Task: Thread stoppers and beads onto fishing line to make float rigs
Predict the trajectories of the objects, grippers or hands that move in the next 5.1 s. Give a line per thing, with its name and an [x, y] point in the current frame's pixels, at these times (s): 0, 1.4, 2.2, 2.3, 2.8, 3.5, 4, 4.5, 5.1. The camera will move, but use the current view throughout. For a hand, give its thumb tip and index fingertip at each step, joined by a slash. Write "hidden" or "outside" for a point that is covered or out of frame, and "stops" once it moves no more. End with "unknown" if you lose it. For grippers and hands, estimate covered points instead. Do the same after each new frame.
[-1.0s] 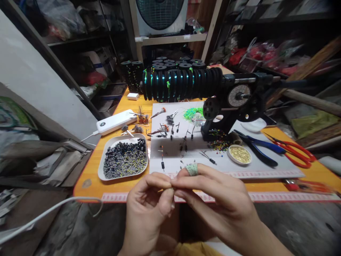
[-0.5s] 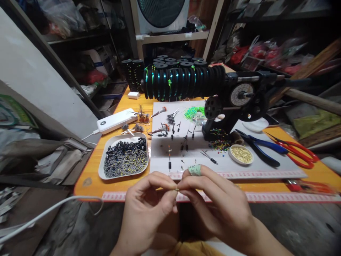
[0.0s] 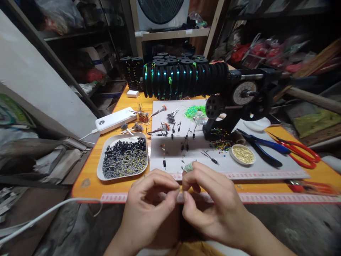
fishing line rig with black sinker and stoppers: [164, 163] [165, 149] [166, 150] [162, 151] [162, 150] [164, 150] [163, 149] [165, 149] [170, 148]
left hand: [177, 191]/[178, 193] [151, 173]/[154, 177] [163, 175]/[170, 179] [159, 173]/[165, 177] [153, 171]/[155, 176] [150, 170]/[152, 175] [148, 170]/[152, 177] [150, 172]/[154, 178] [150, 172]/[154, 179]
right hand: [189, 191]/[188, 196] [174, 175]/[172, 179] [176, 175]/[174, 180] [176, 175]/[173, 179] [175, 174]/[173, 178] [171, 174]/[168, 178] [174, 173]/[171, 178] [180, 171]/[177, 175] [182, 172]/[179, 176]

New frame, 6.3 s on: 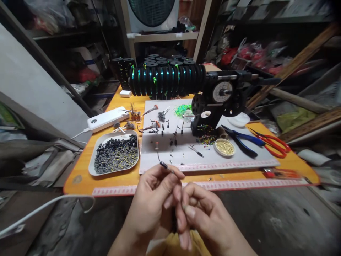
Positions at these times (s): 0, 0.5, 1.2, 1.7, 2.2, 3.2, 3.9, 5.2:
red-handled scissors: [271, 143] [271, 143] [271, 143] [271, 143] [278, 213] [227, 234] [255, 153] [288, 140]
fishing line rig with black sinker and stoppers: [164, 165] [168, 161] [166, 169] [170, 163] [168, 164] [163, 164] [156, 155] [163, 150]
left hand: [180, 170]/[183, 176] [176, 183]/[186, 183] [188, 199]/[185, 209] [195, 189]/[187, 190] [184, 185]/[186, 190] [174, 184]/[179, 188] [159, 177]/[154, 161] unknown
right hand: [182, 202]/[183, 210] [185, 202]/[184, 210] [178, 221]/[180, 219] [286, 146]/[280, 144] [256, 209]/[246, 177] [216, 247]/[199, 210] [249, 153]/[253, 140] [156, 156]/[151, 166]

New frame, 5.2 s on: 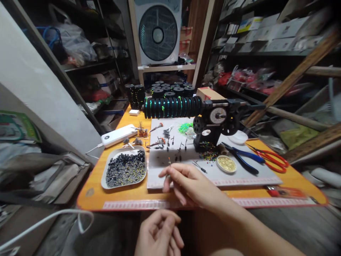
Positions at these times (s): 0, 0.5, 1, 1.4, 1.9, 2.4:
red-handled scissors: [271, 159] [277, 157] [323, 170] [236, 242] [212, 221] [209, 226]
right hand: [165, 170]/[160, 180] [270, 154]/[269, 149] [307, 175]/[299, 166] [231, 210]/[213, 206] [219, 193]/[223, 190] [201, 206]/[206, 206]

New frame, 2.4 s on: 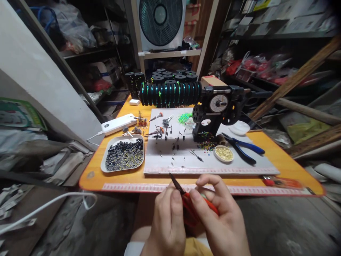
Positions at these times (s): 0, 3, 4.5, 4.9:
red-handled scissors: [192, 201] hidden [268, 150] [268, 150]
fishing line rig with black sinker and stoppers: hidden [150, 135] [154, 167] [154, 164]
left hand: [172, 193]/[176, 186] [151, 119]/[152, 123] unknown
right hand: [190, 187]/[197, 188] [213, 143]/[206, 137] [144, 234]/[128, 234] unknown

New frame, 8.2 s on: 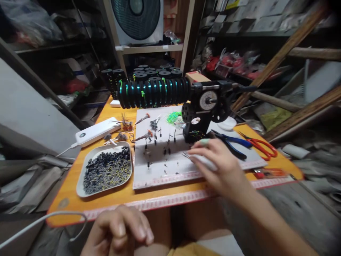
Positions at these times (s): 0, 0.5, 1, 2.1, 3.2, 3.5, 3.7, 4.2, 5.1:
fishing line rig with black sinker and stoppers: hidden hidden hidden [154, 211] [157, 178] [143, 181] [160, 176] [153, 179] [156, 177]
small gold swivel: hidden hidden [195, 198] [163, 231] hidden hidden [167, 227] hidden hidden
right hand: [197, 156]/[190, 155] [218, 149]/[217, 153] [192, 199]/[188, 189] [164, 235]/[168, 233] [185, 254]/outside [167, 222]/[181, 215] [164, 219]/[183, 214] [160, 226]/[182, 210] [194, 203]/[188, 213]

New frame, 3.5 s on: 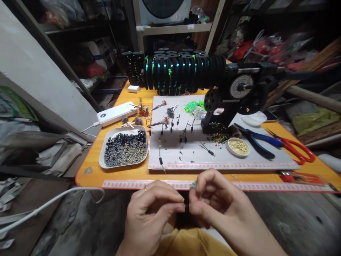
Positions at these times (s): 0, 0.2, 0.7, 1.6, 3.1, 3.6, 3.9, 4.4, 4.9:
fishing line rig with black sinker and stoppers: [161, 161] [179, 159] [171, 160] [177, 159] [157, 157] [163, 161] [165, 160] [163, 158] [160, 157]
small gold swivel: hidden [185, 205] hidden hidden hidden [181, 171] [180, 173] [174, 170] [177, 169]
left hand: [182, 199]/[184, 203] [183, 205]/[175, 188] [186, 213]/[196, 194] [180, 186]/[171, 169] [167, 173]/[170, 179] [176, 176]/[182, 177] [177, 176]/[180, 180] [171, 168]/[172, 174] [167, 176]/[177, 173]
right hand: [186, 200]/[198, 197] [184, 196]/[201, 197] [178, 202]/[199, 193] [214, 189]/[211, 195] [205, 173]/[201, 183] [194, 182]/[186, 192] [202, 180]/[192, 197] [182, 168]/[178, 175] [182, 171]/[179, 179]

